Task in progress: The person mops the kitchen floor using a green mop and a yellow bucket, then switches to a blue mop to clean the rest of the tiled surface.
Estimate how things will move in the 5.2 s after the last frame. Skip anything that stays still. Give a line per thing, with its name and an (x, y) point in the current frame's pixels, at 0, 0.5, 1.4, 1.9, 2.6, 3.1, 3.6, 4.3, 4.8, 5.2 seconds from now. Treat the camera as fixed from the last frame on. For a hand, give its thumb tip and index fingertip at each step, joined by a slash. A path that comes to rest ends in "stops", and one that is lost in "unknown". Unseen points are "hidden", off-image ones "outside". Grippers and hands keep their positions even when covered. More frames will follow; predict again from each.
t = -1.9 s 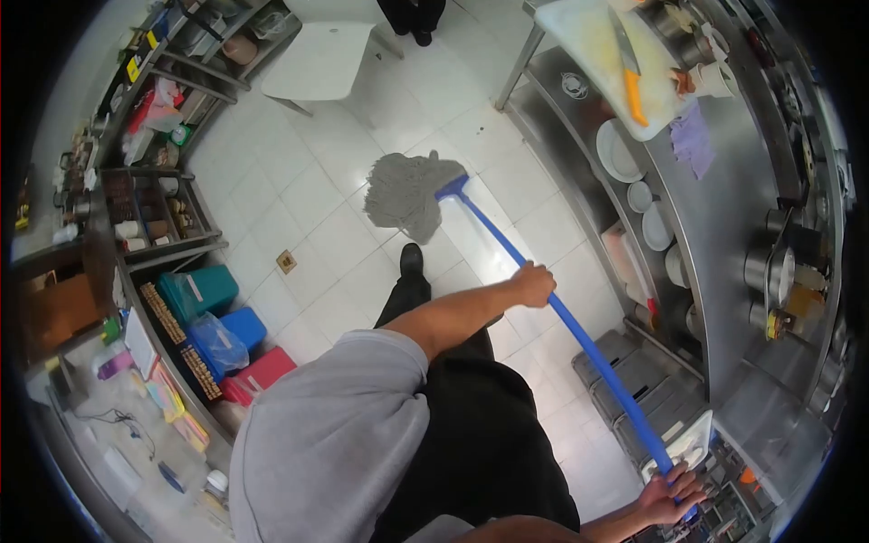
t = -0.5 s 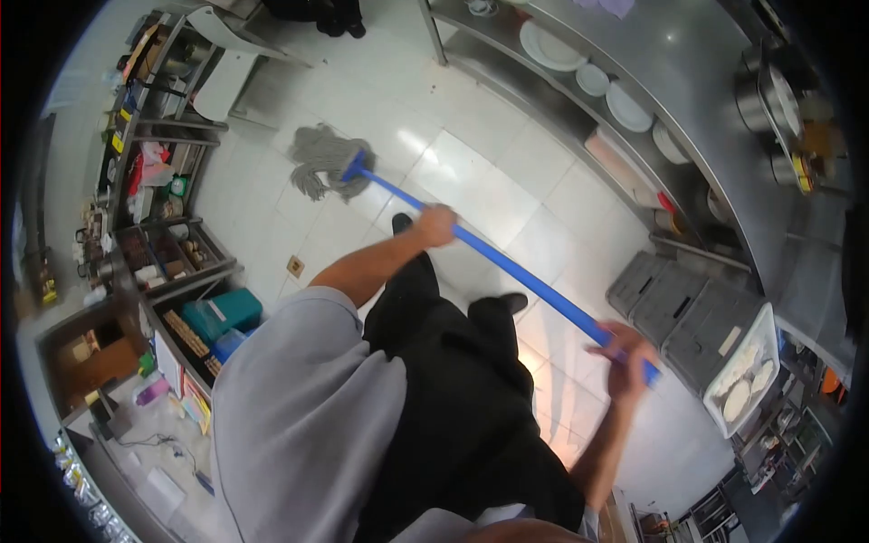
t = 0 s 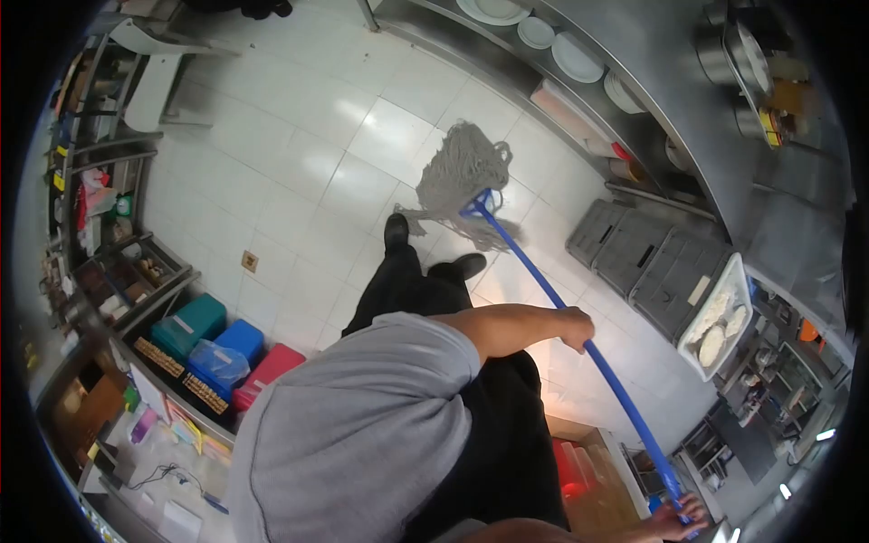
blue-handled mop with grey string head: (549, 289) (411, 118) (667, 268) (548, 136) (541, 226) (670, 362) (648, 337) (602, 419) (572, 369) (589, 360)
left hand: (579, 353)/(576, 340) (432, 157)/(436, 146) (659, 326)/(658, 316) (566, 185)/(567, 182) (512, 224)/(508, 203) (635, 354)/(640, 349) (616, 328)/(622, 317) (587, 432)/(585, 425) (559, 332)/(559, 331) (552, 333)/(550, 323)
right hand: (706, 524)/(691, 521) (614, 334)/(591, 331) (749, 480)/(737, 477) (734, 340)/(723, 343) (652, 364)/(642, 362) (664, 506)/(652, 498) (614, 476)/(604, 467) outside (670, 469)/(655, 469) (658, 431)/(656, 432)

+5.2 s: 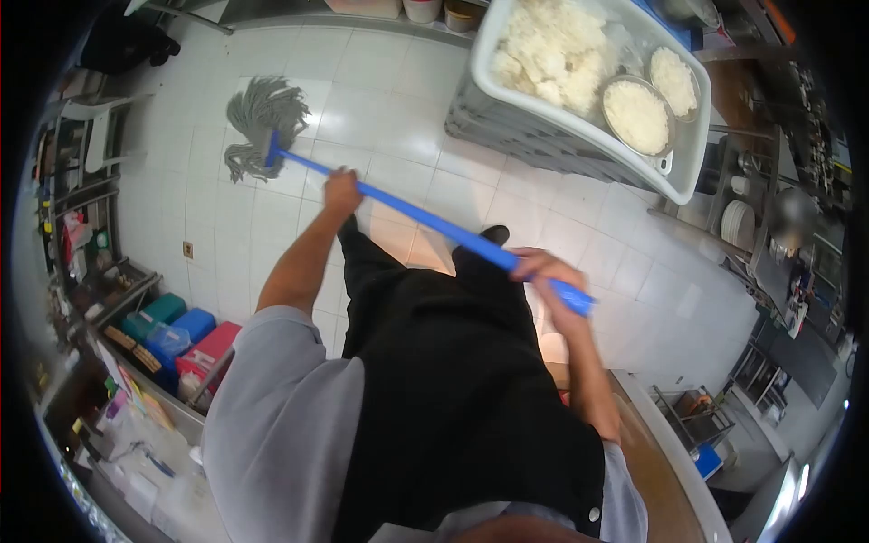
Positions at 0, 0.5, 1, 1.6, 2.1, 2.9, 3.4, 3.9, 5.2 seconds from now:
blue-handled mop with grey string head: (319, 168) (588, 241) (350, 243) (289, 378) (348, 245) (381, 388) (463, 393) (628, 284) (581, 362)
left hand: (360, 190)/(351, 179) (635, 285)/(626, 275) (435, 214)/(430, 212) (334, 331)/(324, 336) (436, 157)/(429, 163) (417, 314)/(414, 314) (485, 327)/(481, 332) (661, 227)/(655, 227) (601, 285)/(595, 286)
right hand: (534, 278)/(532, 283) (805, 455)/(790, 451) (798, 292)/(761, 325) (284, 298)/(305, 316) unknown

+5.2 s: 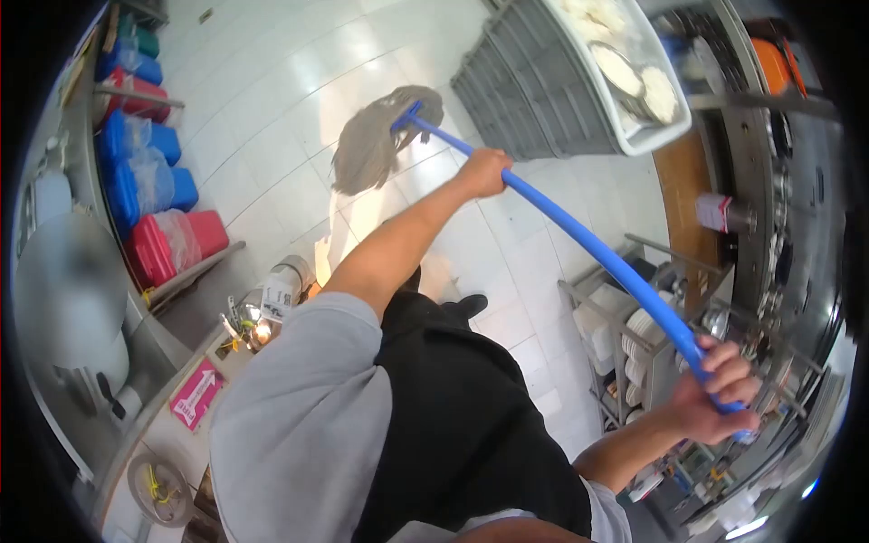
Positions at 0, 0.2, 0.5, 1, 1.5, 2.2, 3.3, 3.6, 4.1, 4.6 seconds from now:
blue-handled mop with grey string head: (460, 145) (499, 163) (544, 275) (589, 418) (588, 355) (524, 276) (529, 384) (472, 361) (523, 417) (569, 434)
left hand: (508, 177)/(501, 174) (509, 196)/(508, 184) (504, 267)/(505, 261) (570, 442)/(570, 436) (578, 384)/(577, 378) (475, 269)/(479, 249) (538, 399)/(536, 392) (461, 330)/(458, 320) (508, 387)/(503, 383) (585, 454)/(583, 447)
right hand: (757, 423)/(721, 401) (665, 420)/(638, 412) (612, 456)/(596, 455) outside (650, 508)/(641, 503) (579, 403)/(579, 403) (631, 496)/(620, 496) (567, 453)/(564, 454) (601, 474)/(600, 474) (662, 525)/(653, 524)

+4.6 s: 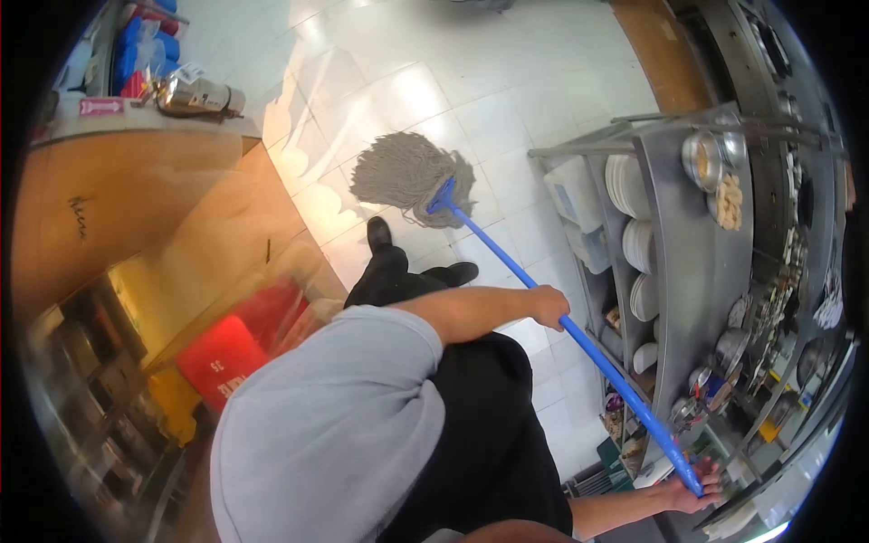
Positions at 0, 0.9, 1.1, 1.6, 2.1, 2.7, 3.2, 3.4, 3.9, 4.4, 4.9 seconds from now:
blue-handled mop with grey string head: (521, 274) (279, 240) (345, 266) (621, 297) (563, 298) (448, 381) (632, 397) (654, 392) (596, 385) (496, 428) (607, 441)
left hand: (559, 331)/(555, 321) (288, 240)/(282, 240) (324, 254)/(320, 249) (594, 271)/(594, 264) (594, 309)/(592, 300) (443, 341)/(436, 342) (600, 360)/(598, 357) (631, 368)/(632, 365) (610, 386)/(609, 379) (467, 383)/(461, 376) (574, 398)/(574, 392)
right hand: (716, 498)/(699, 497) (407, 218)/(398, 244) (522, 287)/(501, 307) (725, 484)/(712, 472) (740, 472)/(721, 470) (633, 429)/(622, 435) (692, 486)/(681, 485) (691, 501)/(682, 496) (707, 480)/(696, 479) (616, 463)/(609, 467) (643, 499)/(634, 499)

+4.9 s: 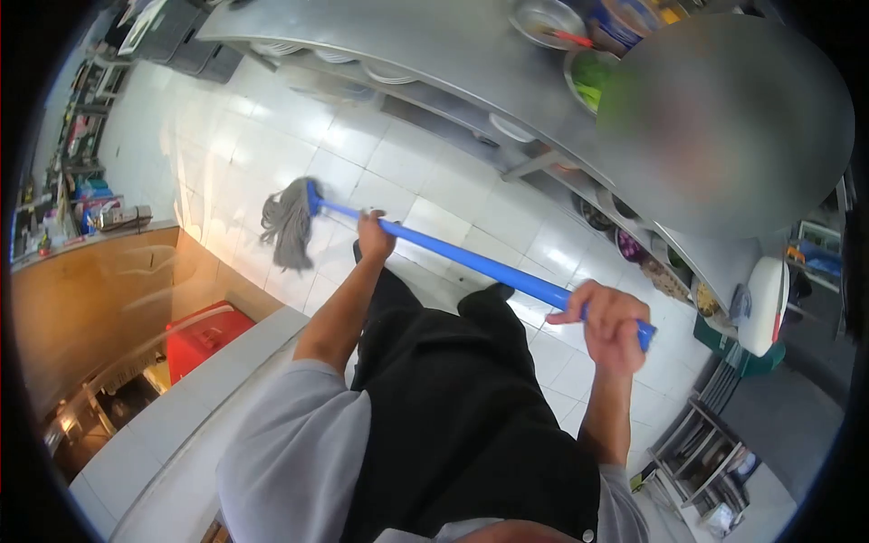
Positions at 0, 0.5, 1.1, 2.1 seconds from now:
blue-handled mop with grey string head: (350, 213) (571, 298) (525, 245) (598, 299)
left hand: (396, 223)/(382, 213) (582, 342)/(582, 337) (561, 284)/(562, 280) (635, 322)/(626, 313)
right hand: (627, 319)/(606, 336) (762, 496)/(741, 498) (761, 434)/(746, 431) (772, 390)/(759, 395)

